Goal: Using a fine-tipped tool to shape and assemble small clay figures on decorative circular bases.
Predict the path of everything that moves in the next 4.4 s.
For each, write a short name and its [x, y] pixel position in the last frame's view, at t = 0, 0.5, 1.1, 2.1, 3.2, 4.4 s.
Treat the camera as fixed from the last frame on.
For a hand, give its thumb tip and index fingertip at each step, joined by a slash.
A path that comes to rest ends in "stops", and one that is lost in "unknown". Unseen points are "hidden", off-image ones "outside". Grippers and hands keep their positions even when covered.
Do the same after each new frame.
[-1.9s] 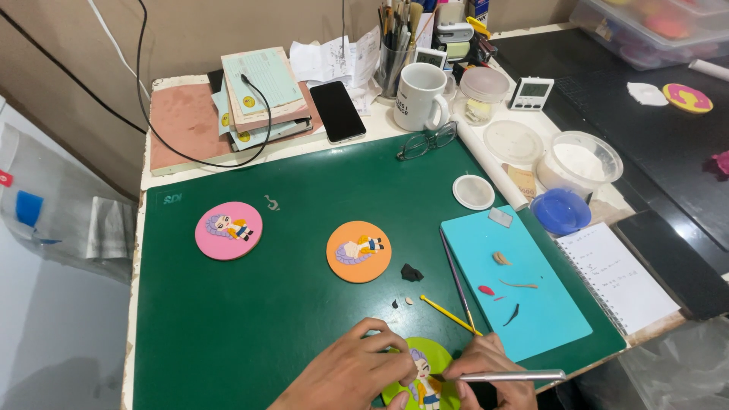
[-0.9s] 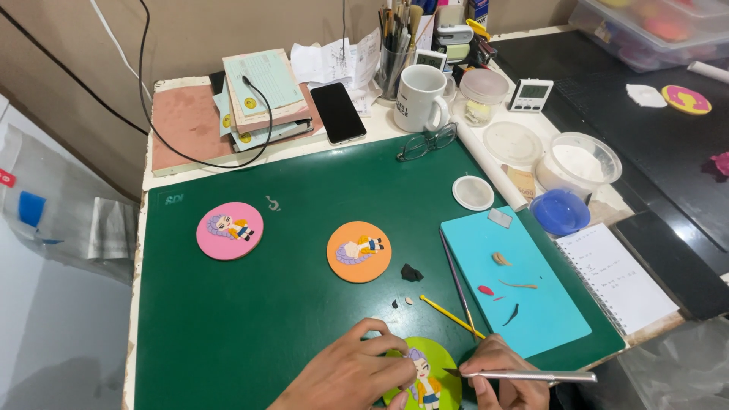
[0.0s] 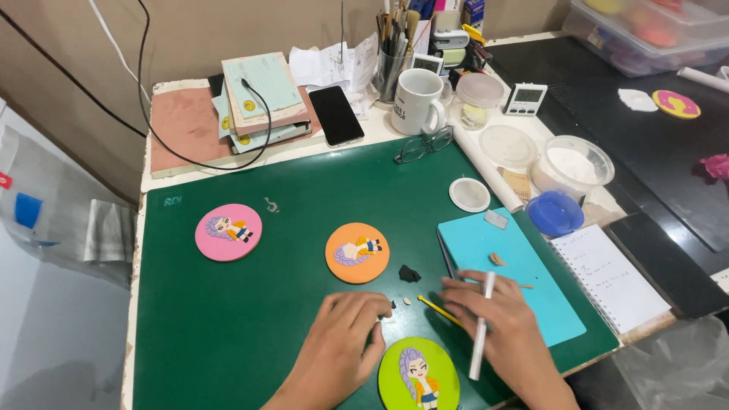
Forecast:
silver craft knife: [482, 322] [434, 334] [441, 333] [450, 326] [440, 332] [454, 346]
small white clay piece: [380, 319] [391, 327] [393, 322] [391, 324] [394, 324] [375, 306]
left hand: [378, 327]/[389, 318] [390, 331]/[381, 323] [392, 325]/[390, 325] [392, 326]/[388, 325] [392, 327]/[390, 325] [376, 310]/[374, 308]
right hand: [447, 312]/[442, 299] [398, 328]/[394, 322] [399, 327]/[396, 324] [409, 318]/[406, 314] [398, 327]/[397, 324] [412, 348]/[408, 343]

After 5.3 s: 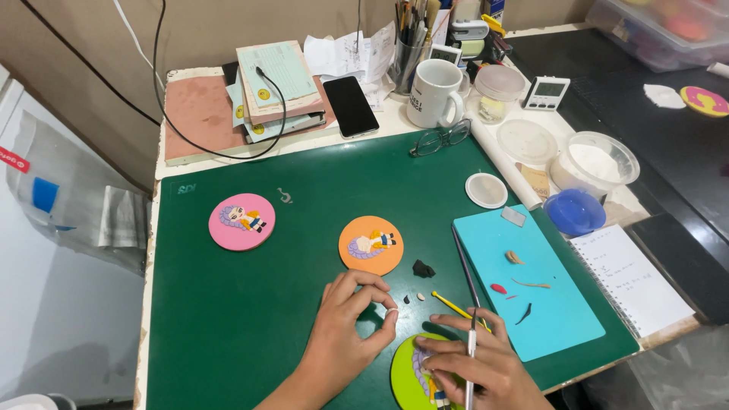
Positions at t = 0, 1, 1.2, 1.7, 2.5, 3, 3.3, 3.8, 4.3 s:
silver craft knife: [472, 359] [475, 361] [478, 361] [473, 361] [467, 349] [460, 352] [459, 352] [461, 346] [456, 354]
small white clay piece: [393, 310] [394, 312] [394, 312] [394, 313] [410, 327] stops
left hand: [394, 315]/[391, 310] [394, 317]/[391, 312] [394, 317]/[392, 312] [395, 317]/[390, 313] [410, 326]/[410, 330] [412, 328]/[410, 331] [413, 327]/[409, 332] [413, 330]/[410, 335] [410, 335]/[410, 337]
right hand: [429, 373]/[424, 363] [439, 364]/[428, 373] [442, 363]/[431, 369] [436, 365]/[428, 373] [421, 337]/[419, 328] [417, 335]/[415, 332] [418, 333]/[417, 334] [421, 335]/[423, 336] [416, 338]/[418, 340]

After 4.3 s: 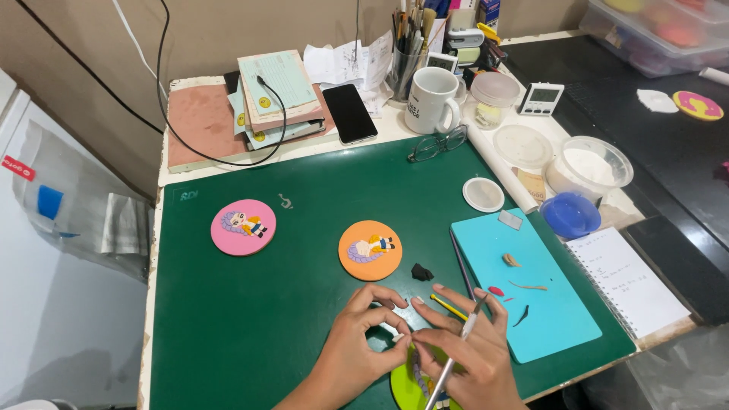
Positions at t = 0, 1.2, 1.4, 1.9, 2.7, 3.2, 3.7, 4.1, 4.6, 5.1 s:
silver craft knife: [454, 355] [476, 356] [469, 351] [459, 351] [466, 349] [485, 359] [491, 363] [477, 357] [463, 355] [472, 356]
left hand: [410, 337]/[409, 339] [410, 331]/[407, 328] [416, 340]/[409, 329] [413, 334]/[414, 331] [412, 328]/[397, 327] [413, 329]/[387, 330] [409, 332]/[409, 327] [418, 341]/[420, 339] [414, 333]/[411, 336] [409, 334]/[409, 336]
right hand: [415, 340]/[417, 342] [432, 349]/[430, 345] [426, 343]/[423, 337] [422, 335]/[412, 327] [423, 341]/[423, 336] [440, 365]/[439, 359] [446, 371]/[442, 362] [433, 349]/[423, 336] [420, 341]/[415, 330] [426, 349]/[431, 352]

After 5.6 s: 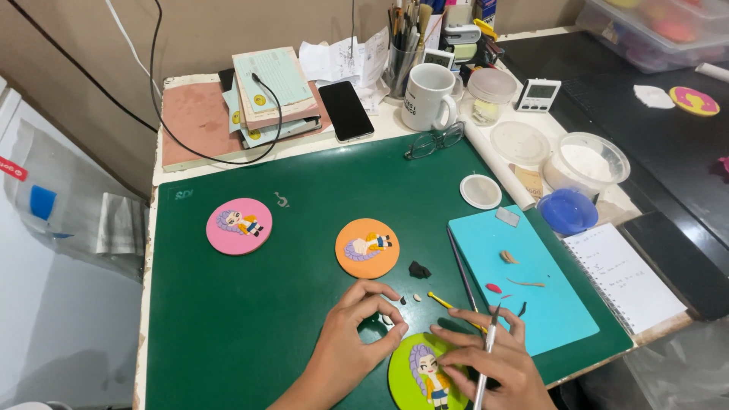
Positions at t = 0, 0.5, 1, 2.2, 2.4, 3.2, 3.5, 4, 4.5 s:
silver craft knife: [486, 358] [475, 362] [476, 362] [477, 356] [486, 326] [424, 305] [422, 307] [434, 312] [436, 317]
left hand: [404, 326]/[400, 327] [402, 326]/[401, 326] [402, 321]/[398, 321] [394, 322]/[390, 319] [394, 321]/[383, 320] [384, 313]/[386, 308] [384, 308]/[386, 303] [389, 306]/[388, 303] [388, 308]/[387, 310]
right hand: [440, 367]/[440, 363] [436, 366]/[427, 364] [437, 372]/[435, 370] [440, 361]/[435, 366] [453, 309]/[444, 306] [411, 300]/[409, 301] [405, 299]/[405, 301] [397, 309]/[398, 300] [395, 311]/[398, 307]

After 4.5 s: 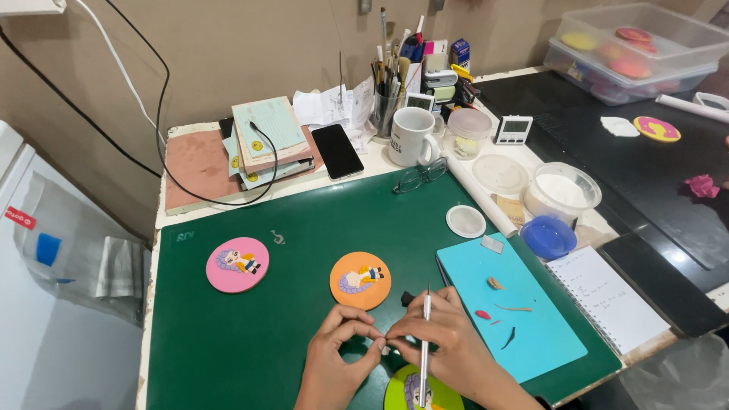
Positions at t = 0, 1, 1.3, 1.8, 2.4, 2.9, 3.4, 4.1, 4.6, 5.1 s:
silver craft knife: [425, 345] [430, 340] [431, 341] [431, 341] [429, 343] [432, 338] stops
small black clay piece: [385, 337] [390, 335] [391, 334] [390, 336] [389, 337] [390, 336] [373, 327] stops
left hand: [382, 338]/[381, 341] [385, 340]/[384, 338] [384, 340]/[384, 337] [385, 341]/[386, 335] [386, 341]/[386, 338] [385, 341]/[385, 336] [376, 328]/[379, 333] [367, 320]/[370, 327] stops
right hand: [387, 341]/[389, 337] [393, 337]/[393, 332] [395, 335]/[393, 332] [392, 337]/[394, 332] [391, 340]/[392, 335] [391, 338]/[394, 331] [402, 328]/[398, 324] [415, 318]/[395, 312] [415, 320]/[394, 316] [414, 318]/[395, 318]

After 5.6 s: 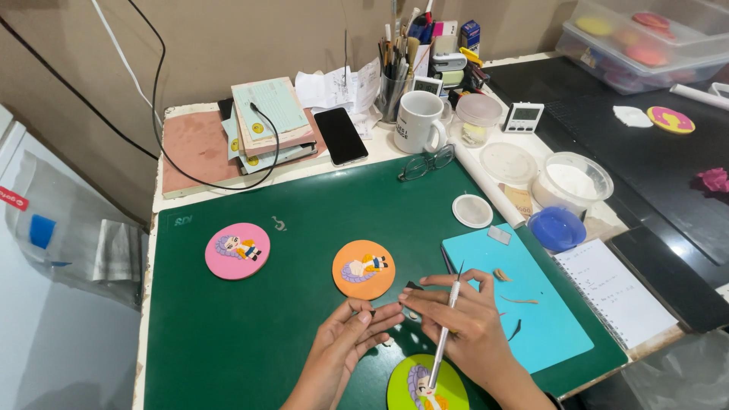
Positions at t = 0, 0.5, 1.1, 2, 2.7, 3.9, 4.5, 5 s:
silver craft knife: [445, 328] [449, 315] [428, 334] [430, 333] [531, 380] [475, 375] stops
small black clay piece: [372, 312] [366, 309] [365, 311] [370, 314] [388, 334] [390, 337] stops
left hand: [369, 309]/[375, 313] [363, 306]/[366, 314] [360, 310]/[365, 312] [366, 315]/[364, 319] [386, 347]/[380, 336] [387, 351]/[382, 338] stops
right hand: [424, 308]/[404, 306] [423, 302]/[414, 298] [418, 330]/[392, 321] [418, 329]/[395, 323] [489, 408]/[473, 365] [439, 373]/[427, 364] stops

